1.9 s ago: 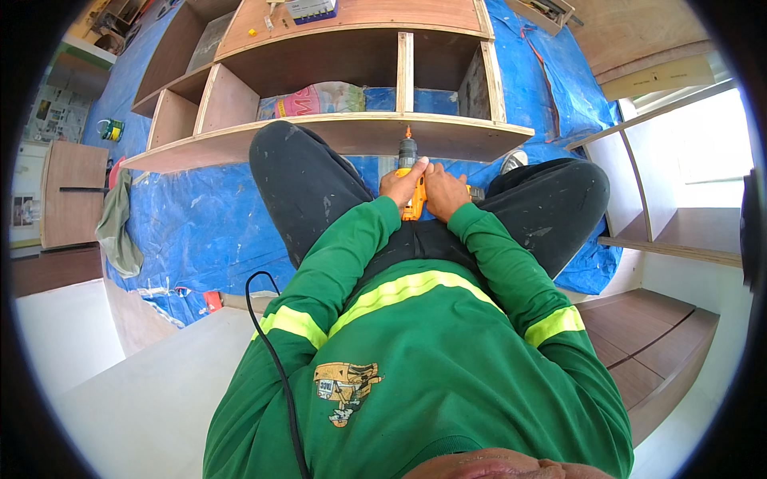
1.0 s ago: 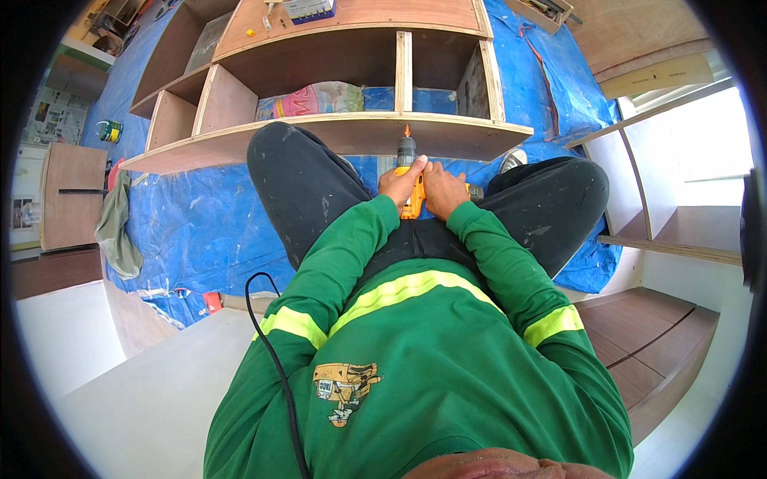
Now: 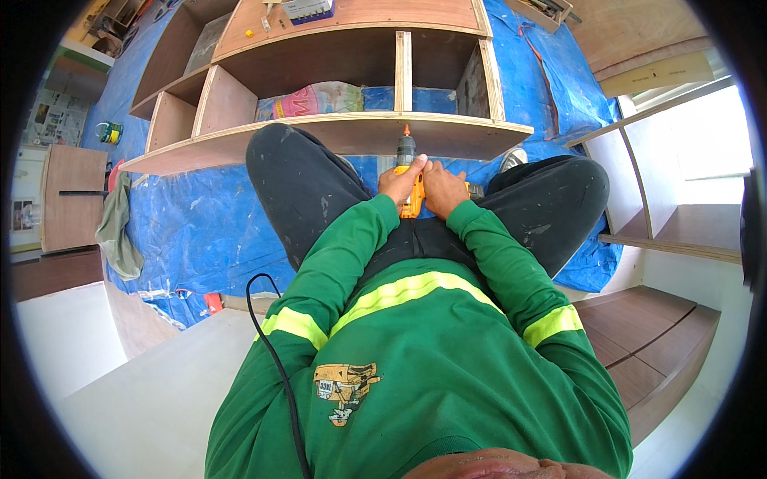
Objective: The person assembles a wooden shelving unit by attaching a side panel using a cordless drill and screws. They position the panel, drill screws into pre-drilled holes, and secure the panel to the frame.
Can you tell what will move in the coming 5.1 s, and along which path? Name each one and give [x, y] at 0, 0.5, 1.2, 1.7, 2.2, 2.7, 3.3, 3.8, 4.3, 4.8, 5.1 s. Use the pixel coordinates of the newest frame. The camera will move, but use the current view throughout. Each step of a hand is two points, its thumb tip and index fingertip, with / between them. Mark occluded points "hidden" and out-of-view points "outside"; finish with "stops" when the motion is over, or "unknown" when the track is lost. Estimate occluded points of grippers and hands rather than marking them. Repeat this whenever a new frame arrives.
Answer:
left hand: [424, 157]/[421, 170] [423, 156]/[421, 169] [423, 156]/[422, 169] [423, 156]/[421, 169] [424, 156]/[422, 170] [423, 159]/[419, 167] [420, 172]/[427, 187] [421, 171]/[427, 185] stops
right hand: [433, 190]/[432, 176] [431, 190]/[431, 174] [432, 189]/[432, 175] [432, 189]/[431, 175] [432, 189]/[432, 174] [431, 186]/[431, 177] [432, 207]/[430, 190] stops

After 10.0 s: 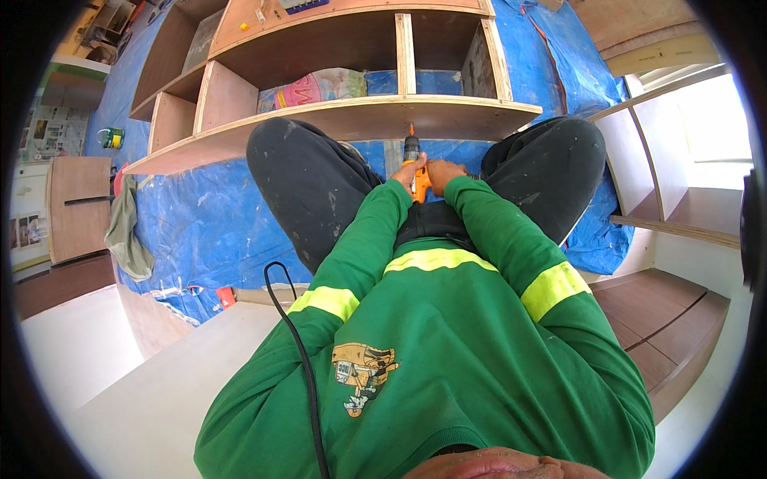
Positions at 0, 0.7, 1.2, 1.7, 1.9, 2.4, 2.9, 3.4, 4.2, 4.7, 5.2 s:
left hand: [425, 152]/[429, 163] [425, 150]/[428, 162] [426, 150]/[430, 160] [426, 149]/[430, 161] [425, 149]/[429, 160] [427, 155]/[431, 168] [431, 171]/[431, 184] [431, 166]/[433, 186] [425, 164]/[424, 186] stops
right hand: [438, 186]/[433, 171] [437, 184]/[432, 169] [436, 182]/[433, 169] [437, 183]/[433, 168] [436, 183]/[432, 168] [439, 184]/[434, 171] [440, 200]/[435, 186] [445, 198]/[438, 183] [437, 187]/[432, 172] stops

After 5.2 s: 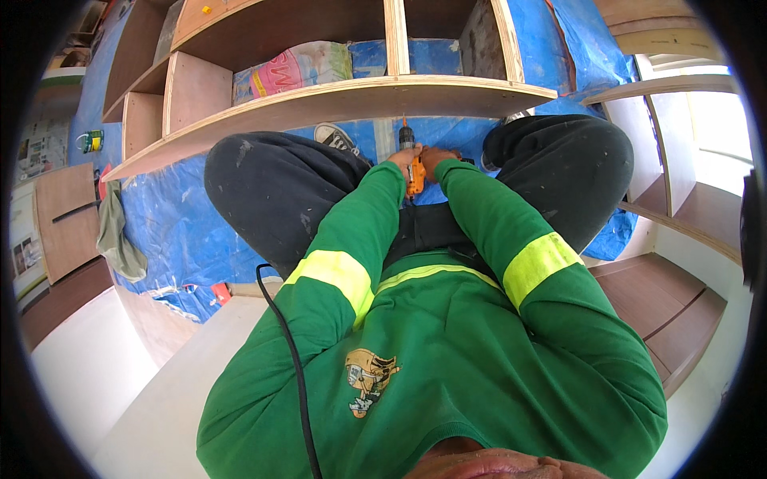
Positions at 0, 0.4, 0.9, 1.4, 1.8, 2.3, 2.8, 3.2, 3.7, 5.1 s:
right hand: [434, 178]/[429, 153] [426, 174]/[426, 158] [425, 173]/[426, 166] [416, 165]/[420, 161] [415, 172]/[420, 162] [423, 171]/[423, 162] stops

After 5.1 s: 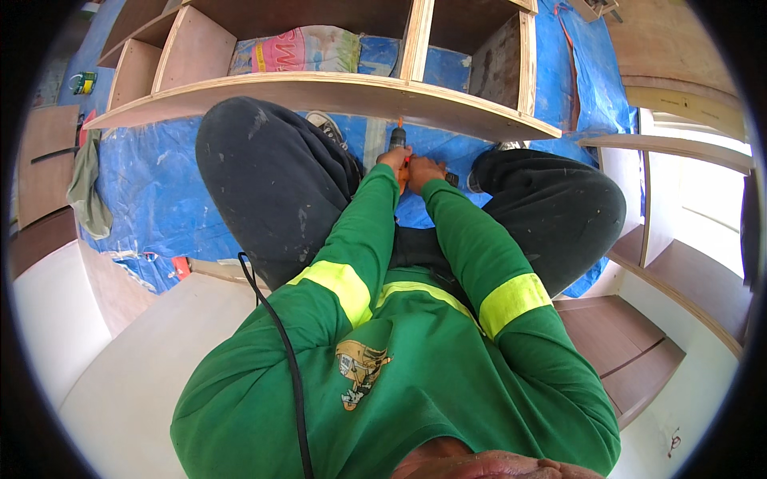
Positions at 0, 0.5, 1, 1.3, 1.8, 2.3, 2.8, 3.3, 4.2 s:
yellow cordless drill: [404, 171] [401, 167] [400, 166] [398, 167] [395, 167] [398, 167] [392, 191] [435, 198] [479, 214]
left hand: [414, 146]/[410, 154] [409, 141]/[407, 151] [410, 145]/[407, 152] [408, 138]/[407, 150] [406, 138]/[402, 151] [411, 139]/[404, 154] [403, 165]/[399, 192] [409, 124]/[410, 154] [500, 153]/[490, 153]
right hand: [412, 175]/[413, 167] [409, 171]/[409, 161] [408, 171]/[411, 160] [406, 175]/[409, 159] [403, 170]/[406, 158] [406, 173]/[408, 160] [406, 197]/[407, 182] [464, 207]/[451, 186] [499, 224]/[504, 202]

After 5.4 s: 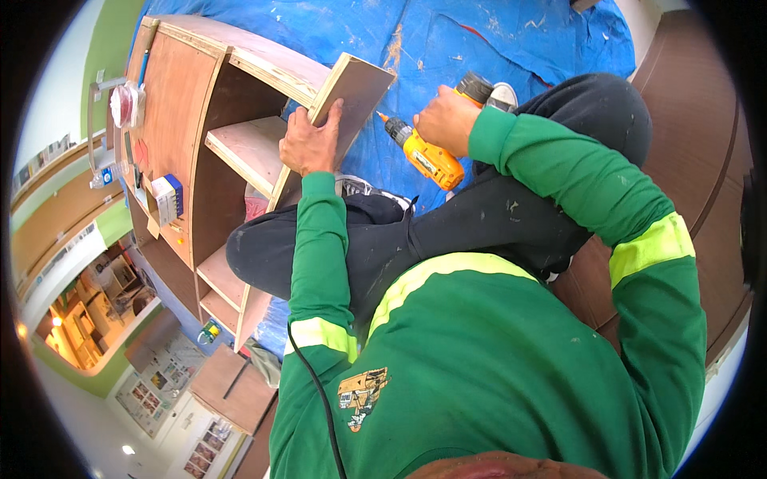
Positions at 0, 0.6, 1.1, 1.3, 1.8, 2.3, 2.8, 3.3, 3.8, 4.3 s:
yellow cordless drill: [431, 157] [436, 155] [435, 168] [440, 170] [437, 173] [438, 170] [430, 163] stops
left hand: [341, 104]/[309, 121] [334, 100]/[302, 117] [337, 104]/[305, 120] [339, 106]/[309, 121] [340, 107]/[313, 123] [343, 111]/[311, 120] [334, 112]/[309, 116] [304, 101]/[307, 108] [301, 99]/[303, 104] [301, 97]/[298, 97]
right hand: [444, 136]/[439, 133] [453, 145]/[442, 128] [448, 154]/[446, 145] [451, 151]/[451, 148] [454, 160]/[450, 152] [452, 154]/[450, 149] [437, 142]/[436, 138] [442, 143]/[436, 135] [438, 150]/[433, 138] [437, 146]/[429, 134]

